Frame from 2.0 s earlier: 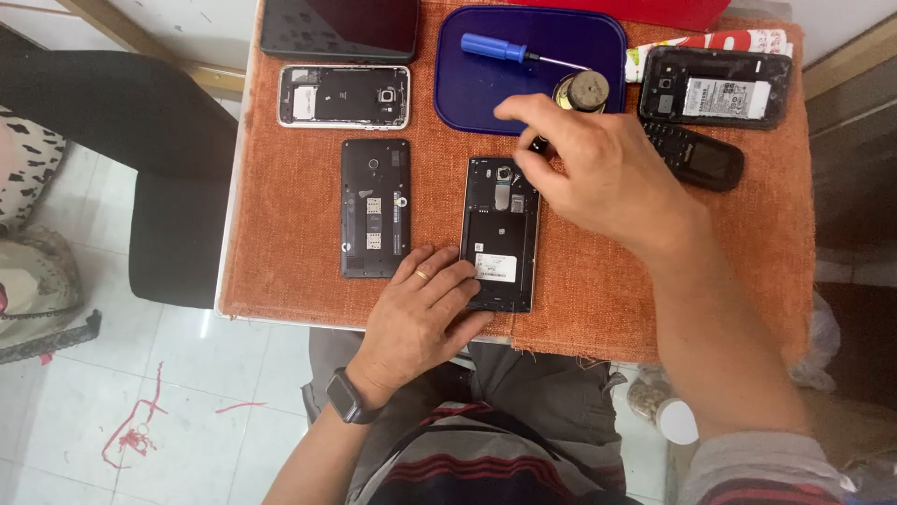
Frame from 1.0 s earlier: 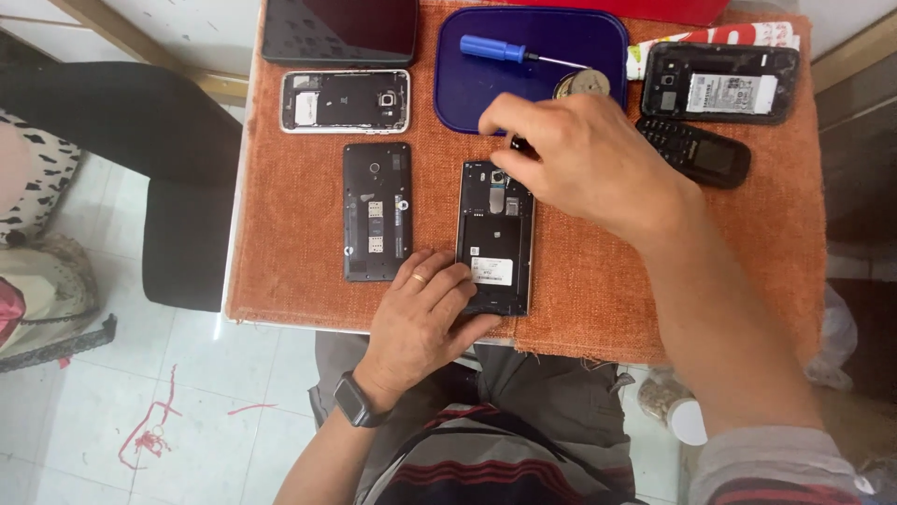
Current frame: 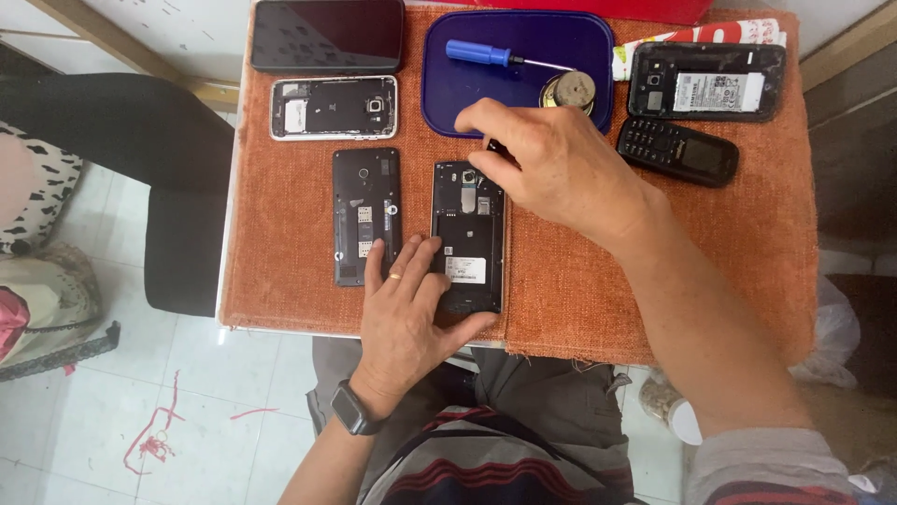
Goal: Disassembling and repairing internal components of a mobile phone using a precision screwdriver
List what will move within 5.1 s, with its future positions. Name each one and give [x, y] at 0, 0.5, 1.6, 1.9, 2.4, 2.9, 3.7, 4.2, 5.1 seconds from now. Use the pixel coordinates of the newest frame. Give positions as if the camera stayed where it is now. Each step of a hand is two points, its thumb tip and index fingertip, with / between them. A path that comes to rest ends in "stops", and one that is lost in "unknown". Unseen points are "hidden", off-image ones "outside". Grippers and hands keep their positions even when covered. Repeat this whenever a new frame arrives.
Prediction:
left hand: [499, 312]/[442, 291] [494, 310]/[440, 286] [496, 311]/[441, 287] [495, 310]/[442, 286] [495, 310]/[443, 288] [492, 311]/[445, 284] [491, 310]/[445, 284] [492, 313]/[445, 285] [456, 448]/[464, 425]
right hand: [473, 151]/[466, 128] [473, 153]/[441, 128] [457, 150]/[439, 141] [461, 152]/[429, 143] [471, 156]/[438, 130] [475, 154]/[431, 119] [472, 154]/[440, 119] [472, 158]/[437, 123] [457, 157]/[444, 130]

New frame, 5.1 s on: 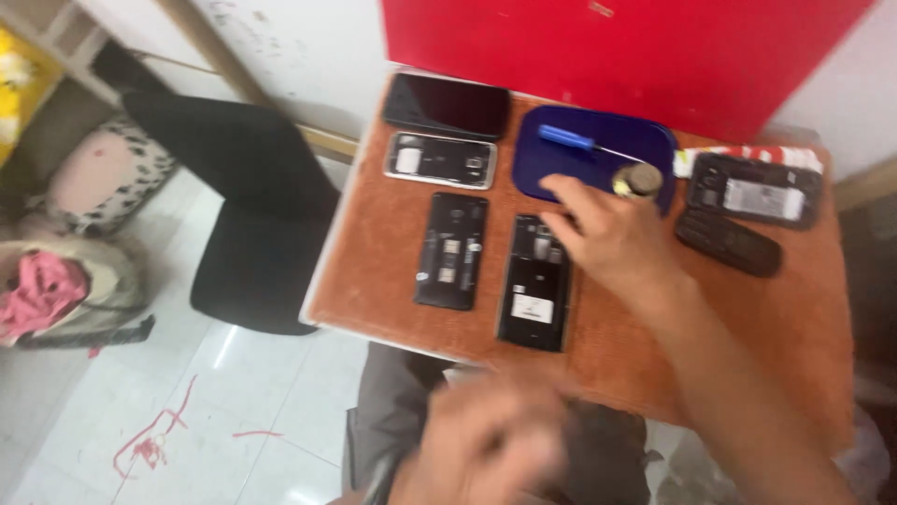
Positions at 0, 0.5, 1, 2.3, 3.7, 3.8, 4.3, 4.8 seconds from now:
black precision screwdriver: hidden hidden [588, 191] [566, 214] [563, 208] [562, 209] [567, 195] [560, 202]
open black phone with two SIM slots: [450, 251] [450, 251] [450, 251] [450, 251] [454, 268] stops
right hand: [550, 207]/[547, 184] [534, 188]/[514, 169] [574, 193]/[573, 160] [543, 207]/[542, 192] [552, 206]/[534, 167] [550, 205]/[533, 166] [544, 203]/[544, 162] [553, 196]/[533, 166]

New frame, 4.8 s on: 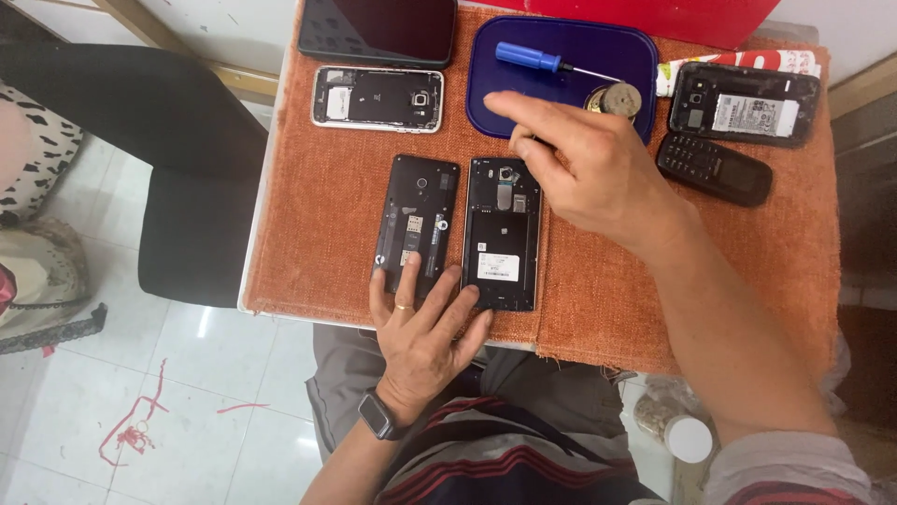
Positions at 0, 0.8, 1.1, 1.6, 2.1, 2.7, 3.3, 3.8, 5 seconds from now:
black precision screwdriver: [533, 140] [575, 140] [557, 148] [556, 146] [558, 147] [547, 147] [533, 144] hidden [647, 62]
left hand: [491, 308]/[475, 292] [480, 306]/[475, 293] [479, 306]/[475, 292] [478, 306]/[474, 292] [477, 307]/[474, 292] [478, 307]/[474, 292] [476, 307]/[475, 292] [475, 302]/[474, 292] [452, 292]/[387, 250]
right hand: [523, 133]/[496, 96] [572, 117]/[570, 81] [544, 134]/[541, 99] [539, 136]/[537, 102] [537, 138]/[536, 103] [524, 145]/[527, 96] [513, 145]/[505, 93] [499, 142]/[485, 116] [672, 38]/[679, 32]

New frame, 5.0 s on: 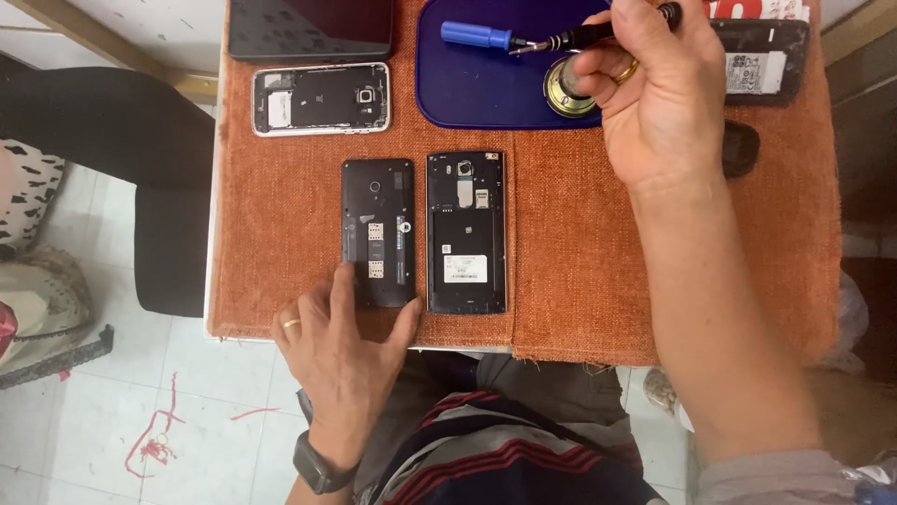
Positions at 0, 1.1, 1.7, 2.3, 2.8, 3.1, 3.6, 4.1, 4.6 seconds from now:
black precision screwdriver: [596, 32] [437, 182] [427, 184] [405, 180] [385, 177] [384, 180] [389, 178] [383, 191] [390, 181]
right hand: [619, 2]/outside [421, 171]/[423, 135] [404, 174]/[402, 148] [383, 179]/[370, 153] [378, 177]/[340, 159] [382, 184]/[330, 160] [376, 181]/[336, 153] [380, 182]/[322, 159] [381, 179]/[333, 158]

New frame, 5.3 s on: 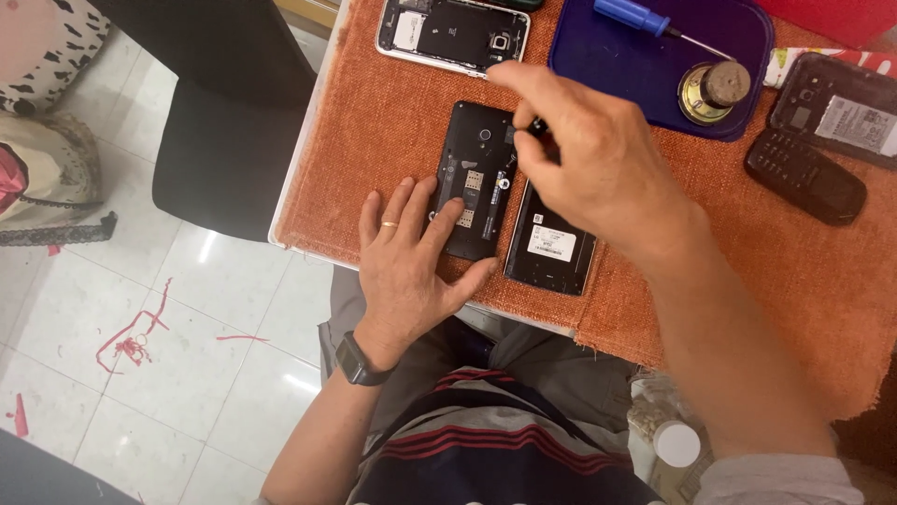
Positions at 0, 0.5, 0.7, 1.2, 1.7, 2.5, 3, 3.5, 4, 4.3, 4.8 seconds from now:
right hand: [530, 129]/[496, 73] [511, 115]/[511, 90] [517, 125]/[496, 87] [525, 129]/[487, 87] [511, 126]/[494, 70] [530, 131]/[483, 88] [515, 122]/[519, 79] [514, 135]/[506, 87] [526, 136]/[489, 89] [521, 133]/[479, 95] [516, 124]/[502, 76]

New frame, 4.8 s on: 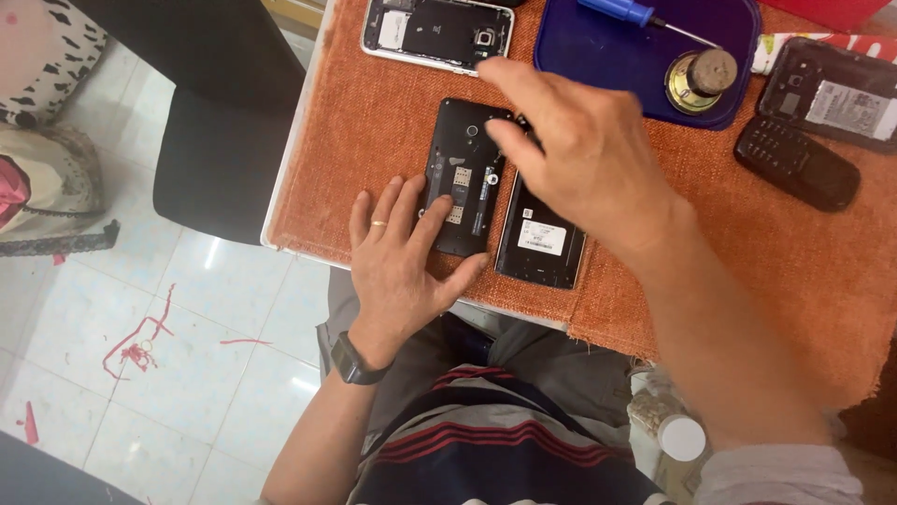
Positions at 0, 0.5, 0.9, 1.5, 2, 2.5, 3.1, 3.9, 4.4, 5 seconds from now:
black precision screwdriver: [524, 126] [513, 136] [519, 129] [516, 131] [514, 136] [524, 128] [523, 129] [515, 135] [518, 133] [694, 86]
right hand: [499, 122]/[481, 74] [516, 131]/[465, 91] [498, 125]/[477, 77] [497, 132]/[476, 74] [519, 135]/[464, 82] [493, 131]/[483, 74] [498, 132]/[479, 70] [511, 132]/[471, 68] [521, 132]/[470, 65] [680, 81]/outside

